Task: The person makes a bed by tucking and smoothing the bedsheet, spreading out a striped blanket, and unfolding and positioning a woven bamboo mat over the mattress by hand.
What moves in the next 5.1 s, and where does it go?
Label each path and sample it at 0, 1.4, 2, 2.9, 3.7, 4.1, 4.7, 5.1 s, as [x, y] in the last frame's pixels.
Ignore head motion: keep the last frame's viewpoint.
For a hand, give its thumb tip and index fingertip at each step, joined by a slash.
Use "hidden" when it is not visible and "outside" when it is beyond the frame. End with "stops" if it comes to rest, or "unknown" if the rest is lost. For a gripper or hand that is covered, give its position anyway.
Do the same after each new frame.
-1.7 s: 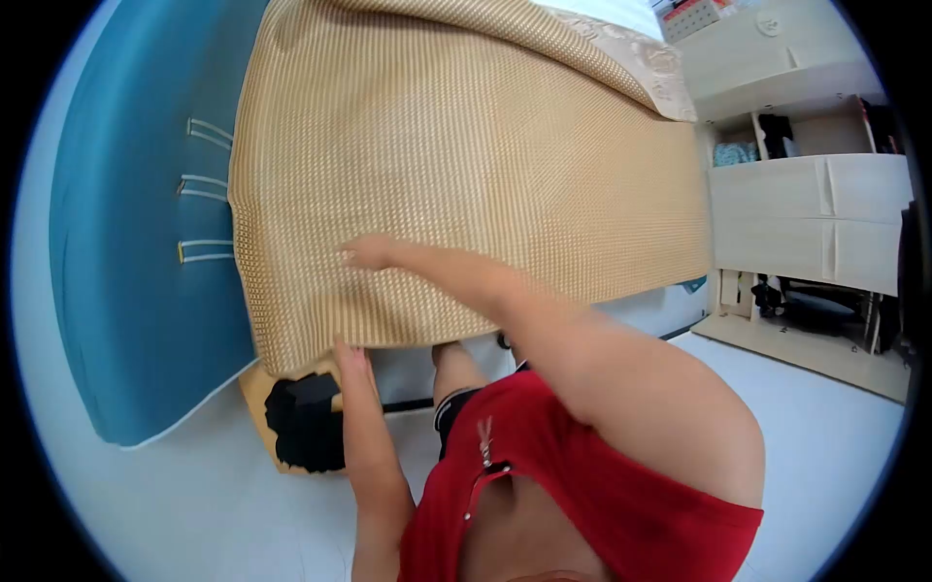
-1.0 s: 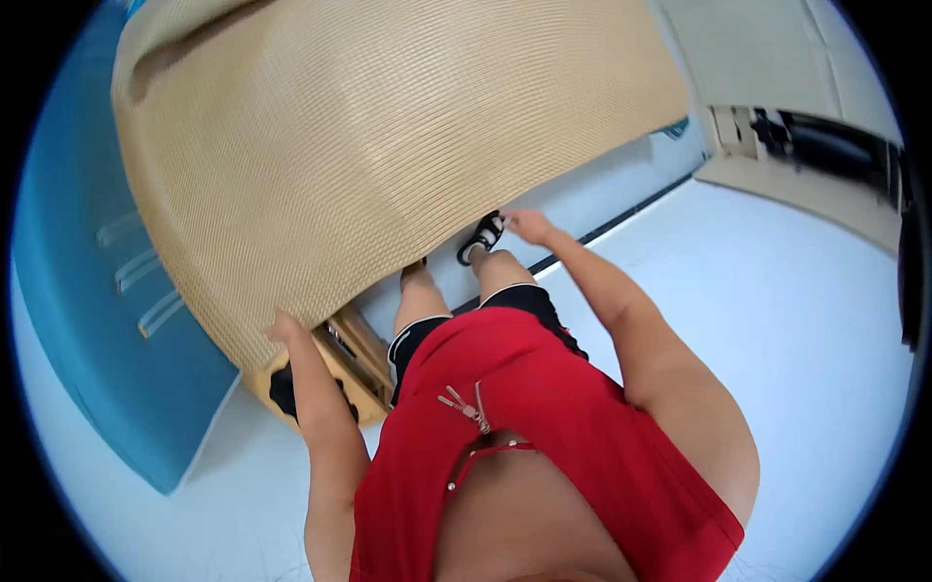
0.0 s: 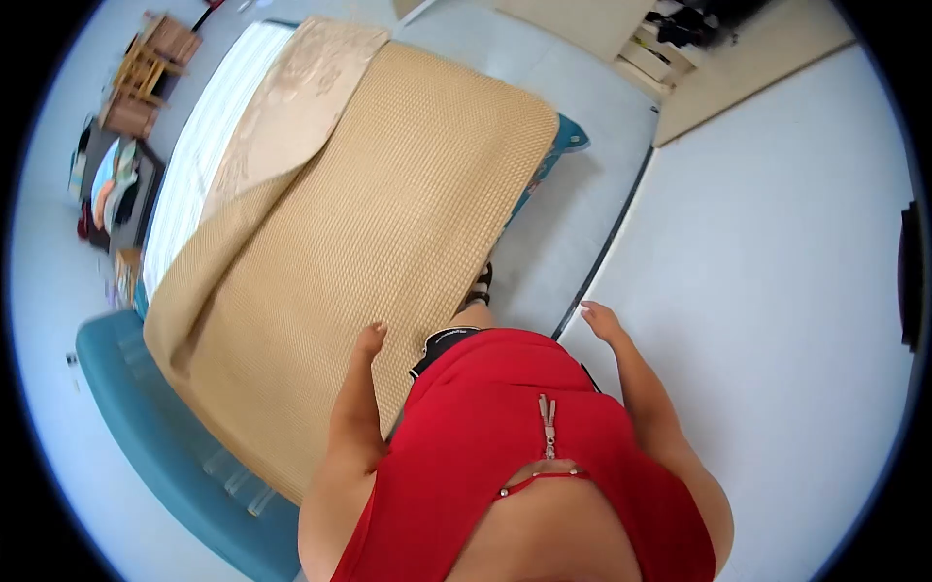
woven bamboo mat: [335, 247] [335, 247] [335, 247] [335, 247] [278, 142] [236, 92] [215, 44] [214, 66]
left hand: [384, 327]/[377, 322] [559, 74]/[547, 76] [512, 31]/[507, 39] [389, 36]/[394, 39] [332, 55]/[340, 60] [276, 32]/[278, 39] [230, 25]/[233, 29] [243, 33]/[248, 37]
right hand: [579, 309]/[580, 299] [694, 94]/[693, 96] outside outside outside outside outside outside

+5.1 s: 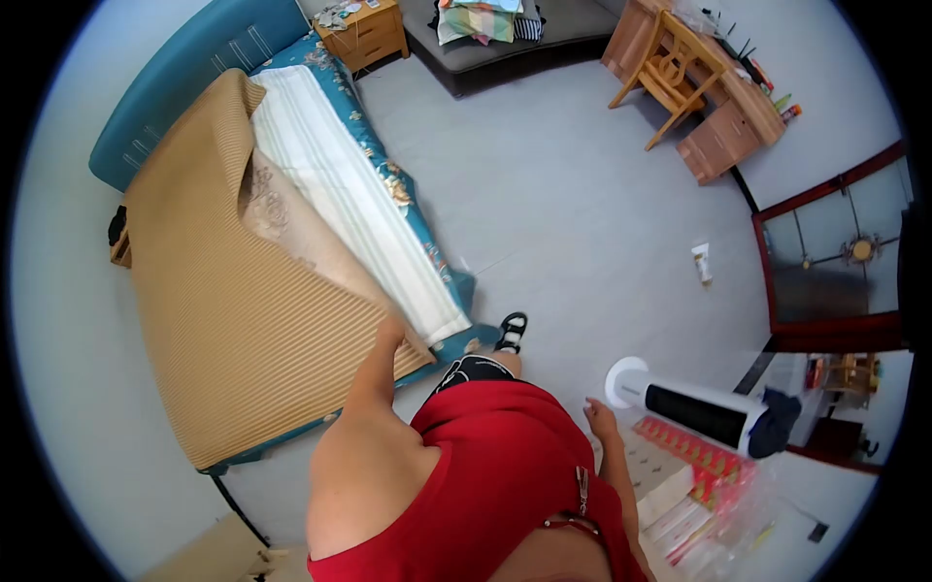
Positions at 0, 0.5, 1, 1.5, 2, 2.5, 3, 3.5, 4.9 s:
woven bamboo mat: [248, 291] [230, 301] stops
white striped blanket: [349, 196] [349, 196] [349, 196] [349, 196] [349, 196] [349, 196] [349, 196] [349, 196] [267, 71]
left hand: [406, 321]/[404, 323] [531, 223]/[527, 220] [456, 241]/[451, 247] [423, 196]/[417, 202] [385, 95]/[382, 102] [358, 98]/[357, 105] [296, 79]/[295, 84] [322, 81]/[321, 87] [306, 75]/[304, 77]
right hand: [586, 409]/[589, 399] [649, 330]/[648, 324] [651, 186]/[653, 188] [543, 104]/[545, 106] [517, 67]/[520, 70] [399, 14]/[399, 15] [349, 30]/[350, 33] [297, 58]/[294, 59] [272, 40]/[269, 39]

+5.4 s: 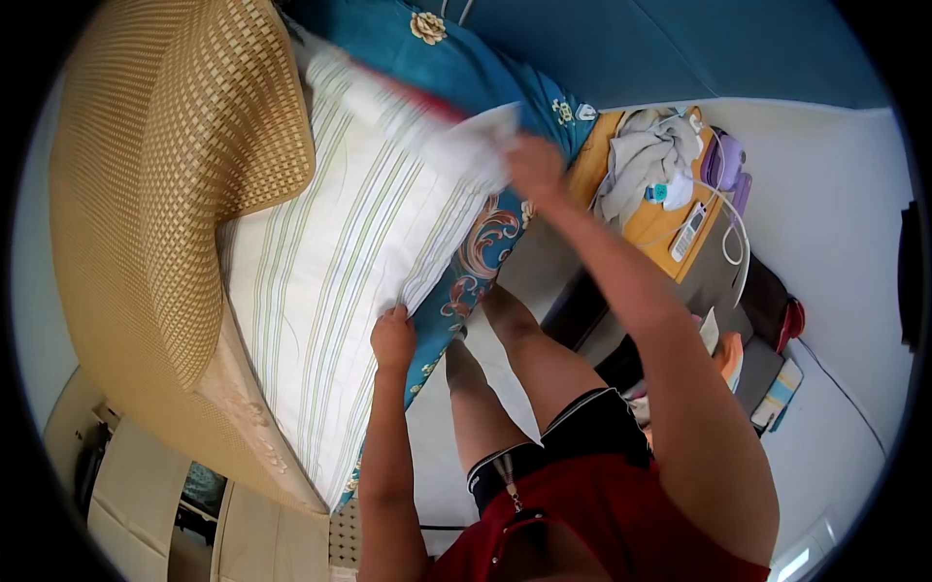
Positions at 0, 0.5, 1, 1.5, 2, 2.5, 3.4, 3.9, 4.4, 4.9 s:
woven bamboo mat: [157, 211] [157, 211] [153, 220] [123, 257] [183, 202] [261, 260] [275, 255] [268, 235] [239, 240] [251, 226]
white striped blanket: [342, 247] [367, 221] [390, 208] [338, 215] [429, 206] [452, 180] [533, 91] [489, 102] [451, 114] [488, 98]
left hand: [407, 320]/[403, 317] [396, 283]/[378, 258] [304, 172]/[300, 176] [50, 354]/[51, 358] [393, 177]/[393, 181] [432, 150]/[404, 136] [394, 364]/[378, 345] [389, 377]/[390, 368] [437, 326]/[417, 308] [426, 272]/[382, 233]
right hand: [498, 153]/[512, 152] [540, 111]/[556, 125] [536, 112]/[543, 127] [541, 116]/[545, 118] [541, 114]/[546, 117] [535, 122]/[539, 99] [492, 138]/[494, 101] [598, 124]/[591, 122] [457, 193]/[454, 179] [497, 141]/[507, 102]

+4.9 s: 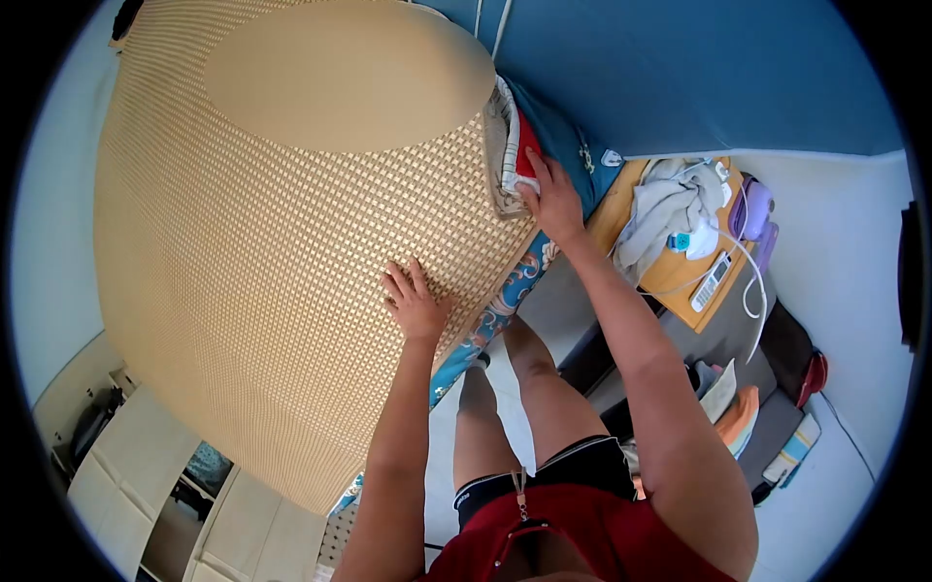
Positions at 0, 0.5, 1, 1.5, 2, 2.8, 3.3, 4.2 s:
woven bamboo mat: [291, 240] [286, 235] [351, 315] [351, 315] [310, 268] [318, 316] [334, 353] [298, 381]
white striped blanket: [513, 145] [564, 137] hidden hidden hidden hidden hidden hidden
left hand: [448, 301]/[410, 261] [452, 304]/[412, 259] [448, 306]/[408, 262] [377, 399]/[360, 412] [350, 464]/[354, 458] [360, 477]/[364, 479] [368, 469]/[374, 470] [368, 463]/[374, 463]
right hand: [520, 187]/[530, 150] [517, 140]/[505, 112] [526, 140]/[526, 115] [543, 239]/[542, 216] [515, 228]/[516, 241] [545, 240]/[560, 238] [565, 223]/[578, 223] [361, 436]/[335, 435]

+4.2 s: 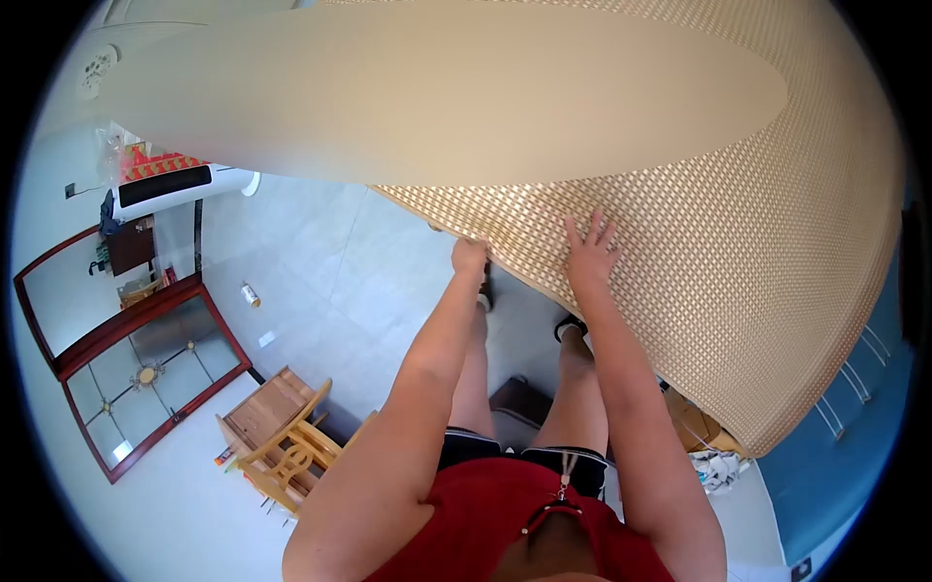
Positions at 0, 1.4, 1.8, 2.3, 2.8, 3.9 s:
woven bamboo mat: [612, 145] [445, 13] [381, 6] [383, 32] [404, 16] [473, 79]
left hand: [484, 240]/[479, 245] [262, 84]/[266, 86] [259, 76]/[264, 78] [285, 43]/[290, 54] [275, 48]/[284, 54] [223, 139]/[233, 134]
right hand: [576, 261]/[574, 216] [278, 118]/[292, 87] [247, 117]/[259, 92] [254, 118]/[259, 100] [261, 123]/[269, 107] [318, 317]/[326, 313]

